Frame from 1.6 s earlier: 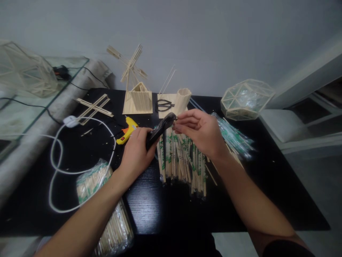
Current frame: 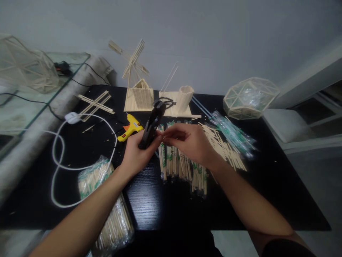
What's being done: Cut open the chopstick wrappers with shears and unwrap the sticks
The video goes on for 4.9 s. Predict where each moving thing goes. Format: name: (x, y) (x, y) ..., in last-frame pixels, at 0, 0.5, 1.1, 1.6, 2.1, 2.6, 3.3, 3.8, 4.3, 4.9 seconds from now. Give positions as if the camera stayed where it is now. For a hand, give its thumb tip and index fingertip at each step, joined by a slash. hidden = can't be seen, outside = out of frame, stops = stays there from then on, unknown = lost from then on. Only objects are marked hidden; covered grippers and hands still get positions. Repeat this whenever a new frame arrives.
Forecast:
black shears: (152, 124) (152, 124) (151, 122) (143, 120) (133, 120) (151, 126) (157, 128) (151, 125) (138, 120) (144, 121)
short wooden stick piece: (161, 135) (162, 134) (161, 133) (161, 133) (160, 132) (161, 131) hidden hidden (167, 130) (165, 131)
left hand: (162, 137)/(161, 137) (162, 137)/(162, 137) (161, 136)/(161, 136) (159, 134)/(158, 135) (154, 133)/(154, 133) (159, 136)/(160, 134) (161, 138)/(161, 137) (160, 136)/(160, 136) (156, 130)/(157, 134) (158, 132)/(157, 137)
right hand: (161, 141)/(162, 137) (161, 140)/(164, 137) (160, 139)/(164, 137) (160, 136)/(166, 134) (161, 133)/(169, 130) (163, 134)/(163, 132) (164, 138)/(163, 140) (162, 136)/(163, 136) (168, 128)/(167, 126) (162, 137)/(164, 129)

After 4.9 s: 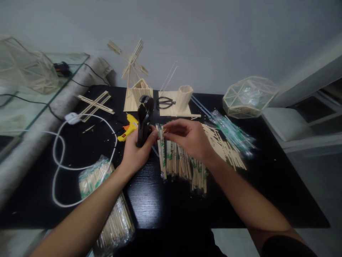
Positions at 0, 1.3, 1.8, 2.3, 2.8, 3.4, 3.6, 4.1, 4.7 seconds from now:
black shears: (144, 121) (139, 118) (140, 117) (154, 124) (162, 130) (163, 134) stops
short wooden stick piece: (165, 131) (196, 117) hidden hidden hidden hidden hidden hidden hidden
short wooden stick piece: hidden hidden hidden (185, 118) (175, 124) (173, 127) (174, 126) hidden hidden
left hand: (157, 131)/(157, 136) (154, 126)/(150, 139) (154, 127)/(151, 138) (157, 132)/(155, 137) (154, 138)/(156, 126) (157, 141)/(159, 132) (158, 142)/(159, 135) (158, 143)/(157, 142) (158, 143)/(155, 143)
right hand: (162, 137)/(164, 129) (202, 121)/(200, 118) (200, 128)/(198, 126) (186, 118)/(186, 118) (182, 123)/(178, 126) (180, 125)/(174, 130) (180, 126)/(174, 131) stops

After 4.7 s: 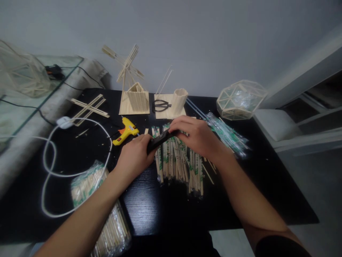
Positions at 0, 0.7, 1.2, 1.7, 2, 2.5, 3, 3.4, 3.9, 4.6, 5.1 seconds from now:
left hand: (154, 146)/(151, 146) (161, 146)/(150, 150) (162, 144)/(149, 152) (162, 144)/(148, 155) (163, 144)/(148, 152) (160, 146)/(151, 148) (160, 146)/(151, 147) (159, 146)/(150, 147) (159, 146)/(150, 148) (160, 146)/(150, 149) (159, 146)/(147, 151)

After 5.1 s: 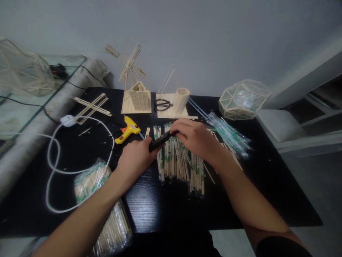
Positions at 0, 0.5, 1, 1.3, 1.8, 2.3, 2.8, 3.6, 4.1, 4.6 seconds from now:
black shears: (162, 139) (162, 138) (160, 134) (158, 131) stops
short wooden stick piece: hidden hidden (173, 127) (183, 126) (177, 136) (175, 138) (196, 127) hidden hidden hidden
left hand: (161, 145)/(149, 149) (160, 144)/(150, 146) (158, 141)/(150, 139) (157, 138)/(149, 137) (157, 137)/(151, 136) (158, 137)/(152, 135) (158, 137)/(152, 137) stops
right hand: (178, 131)/(171, 136) (181, 132)/(172, 136) (181, 127)/(175, 132) (187, 124)/(184, 129) (179, 136)/(176, 137) (176, 136)/(177, 140) (199, 132)/(195, 128) (208, 140)/(205, 140) (209, 139)/(206, 139) (206, 132)/(202, 132)

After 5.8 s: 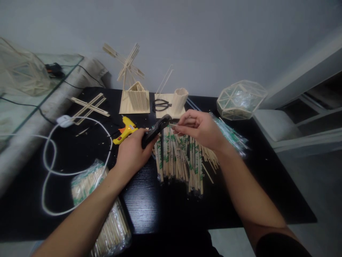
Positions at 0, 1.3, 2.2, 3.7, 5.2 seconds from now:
black shears: (156, 130) (157, 132) (160, 137) stops
left hand: (157, 137)/(151, 136) (157, 139)/(150, 142) (161, 141)/(149, 148) (162, 140)/(145, 151) (163, 141)/(146, 152)
right hand: (173, 128)/(181, 126) (164, 132)/(168, 130) (170, 136)/(166, 130) (177, 133)/(167, 130) (175, 133)/(169, 136)

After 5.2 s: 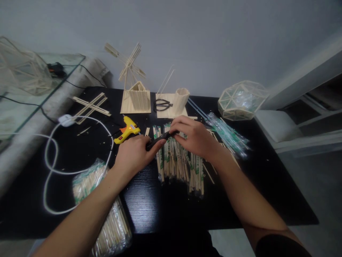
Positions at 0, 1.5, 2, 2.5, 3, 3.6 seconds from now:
left hand: (164, 141)/(147, 152) (164, 142)/(149, 149) (164, 143)/(150, 149) (164, 142)/(149, 150) (165, 143)/(149, 153) (159, 146)/(150, 143)

